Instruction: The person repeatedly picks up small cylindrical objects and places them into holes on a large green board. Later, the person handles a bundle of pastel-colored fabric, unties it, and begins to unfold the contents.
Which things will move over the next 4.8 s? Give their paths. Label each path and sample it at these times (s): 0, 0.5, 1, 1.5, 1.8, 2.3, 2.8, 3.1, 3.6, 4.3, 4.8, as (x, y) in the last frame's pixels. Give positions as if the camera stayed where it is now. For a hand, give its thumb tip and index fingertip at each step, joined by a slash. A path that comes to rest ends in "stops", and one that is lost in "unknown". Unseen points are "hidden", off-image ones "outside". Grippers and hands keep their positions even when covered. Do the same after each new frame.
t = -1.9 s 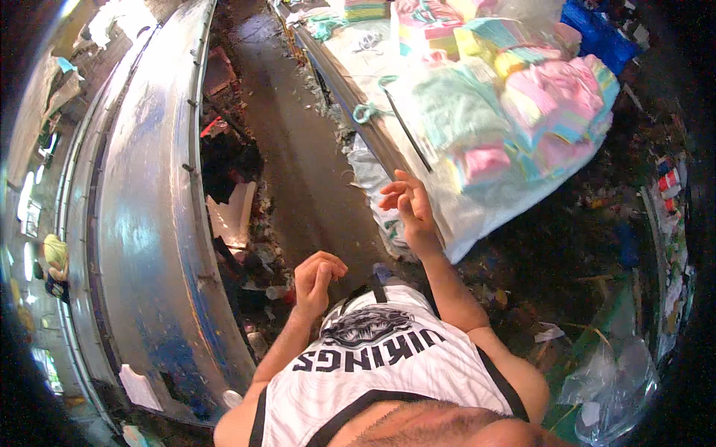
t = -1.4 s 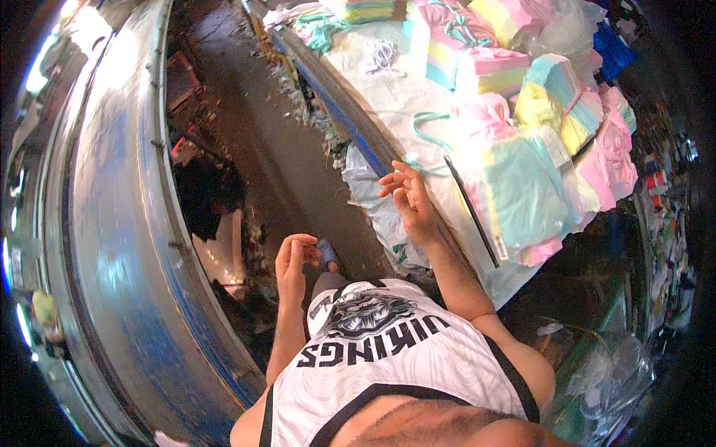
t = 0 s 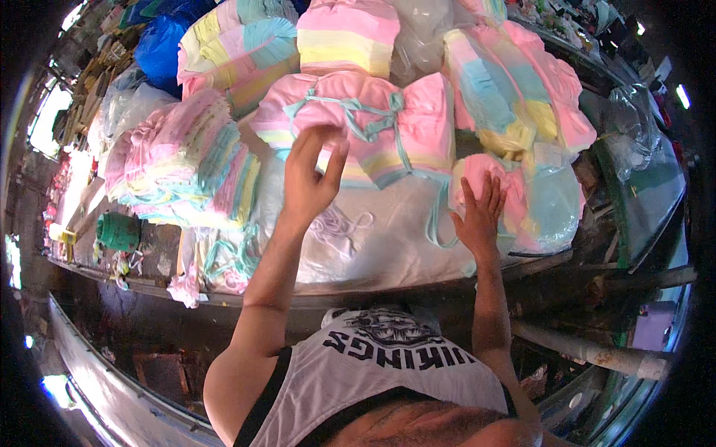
plastic-wrapped pack of mint fabric: (553, 203) (553, 203) (553, 203) (553, 203) (548, 203) (547, 203) (485, 242) (418, 239) (392, 235) (552, 200) (533, 206)
left hand: (348, 153)/(342, 139) (379, 137)/(369, 109) (375, 133)/(366, 107) (381, 154)/(364, 125) (491, 211)/(486, 212) (507, 206)/(506, 223) (449, 255)/(443, 227) (377, 249)/(376, 222) (351, 252)/(352, 228) (519, 228)/(519, 205) (412, 235)/(403, 216)
right hand: (455, 214)/(466, 178) (447, 207)/(464, 169) (437, 231)/(448, 198) (540, 265)/(535, 254) (566, 249)/(556, 235) (556, 237)/(556, 228) (486, 281)/(490, 263) (430, 285)/(433, 267) (407, 286)/(407, 262) (542, 246)/(553, 230) (564, 248)/(572, 240)

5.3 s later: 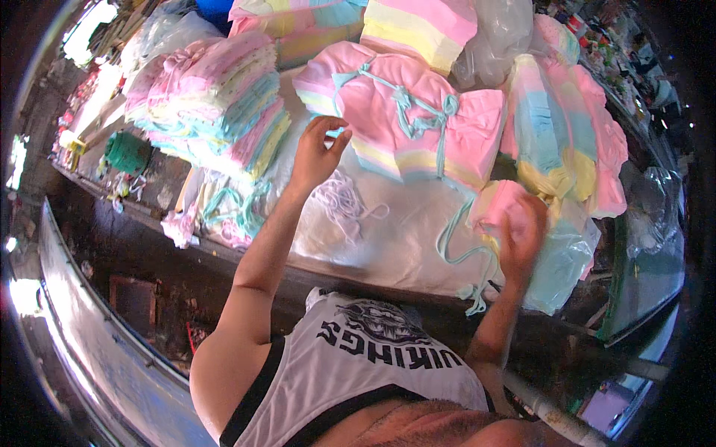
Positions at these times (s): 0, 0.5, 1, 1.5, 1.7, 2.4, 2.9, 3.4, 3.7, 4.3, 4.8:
large pink-topped pastel fabric bundle: (405, 117) (404, 116) (375, 148) (351, 197) (349, 198) (355, 189) stops
thin mint fabric tie: (364, 70) (373, 80) (338, 111) (293, 174) (292, 172) (294, 188) (290, 180) (287, 183) (287, 183) (291, 183) (308, 175)
wide mint fabric tie: (445, 112) (442, 117) (449, 134) (420, 188) (417, 186) (406, 197) (438, 206) (405, 209) (387, 221) (407, 200) (411, 198)
left hand: (349, 132)/(346, 126) (386, 92)/(373, 81) (360, 108)/(333, 123) (304, 199)/(294, 172) (320, 204)/(322, 178) (334, 215)/(348, 202) (318, 200)/(327, 192) (358, 253)/(372, 236) (298, 294)/(299, 297) (337, 328)/(360, 328) (279, 209)/(275, 200)
right hand: (506, 217)/(524, 200) (430, 119)/(449, 117) (440, 138)/(448, 147) (395, 205)/(408, 192) (387, 212)/(398, 195) (394, 225)/(397, 223) (549, 290)/(556, 290) (364, 295)/(359, 282) (393, 224)/(390, 207) (406, 233)/(411, 221) (309, 189)/(314, 194)

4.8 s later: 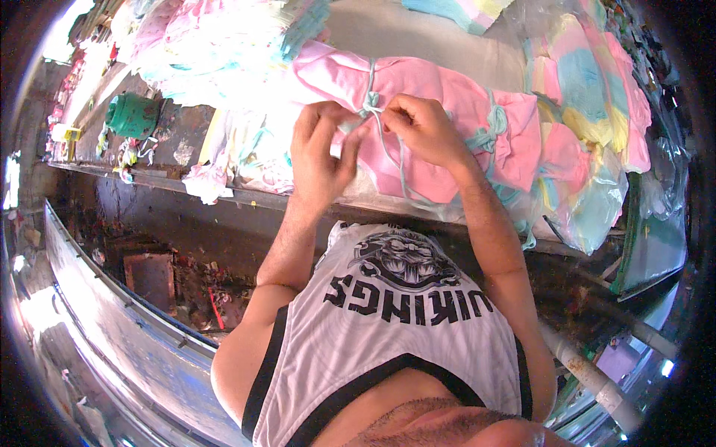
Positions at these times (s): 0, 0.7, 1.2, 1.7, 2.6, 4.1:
thin mint fabric tie: (371, 105) (365, 122) (367, 161) (369, 165) (409, 114) (459, 51)
wide mint fabric tie: (492, 129) (492, 129) (492, 129) (492, 129) (492, 129) (494, 152)
left hand: (362, 137)/(360, 125) (366, 188)/(354, 195) (374, 317)/(369, 303) (235, 247)/(244, 239) (346, 194)/(350, 180) (468, 168)/(481, 148)
right hand: (387, 116)/(389, 122) (378, 103)/(373, 104) (370, 156)/(360, 144) (438, 101)/(452, 98) (403, 189)/(399, 175) (498, 215)/(493, 207)

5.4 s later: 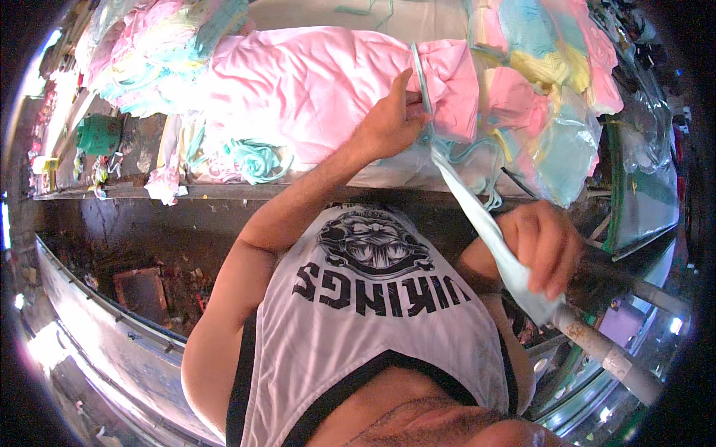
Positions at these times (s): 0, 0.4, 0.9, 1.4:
wide mint fabric tie: (436, 151) (438, 113) (408, 90) (415, 68)
left hand: (427, 115)/(413, 74) (444, 160)/(455, 131) (381, 118)/(386, 91) (389, 71)/(396, 64)
right hand: (550, 297)/(543, 305) (429, 172)/(435, 147) (528, 133)/(528, 132) (438, 97)/(434, 68)

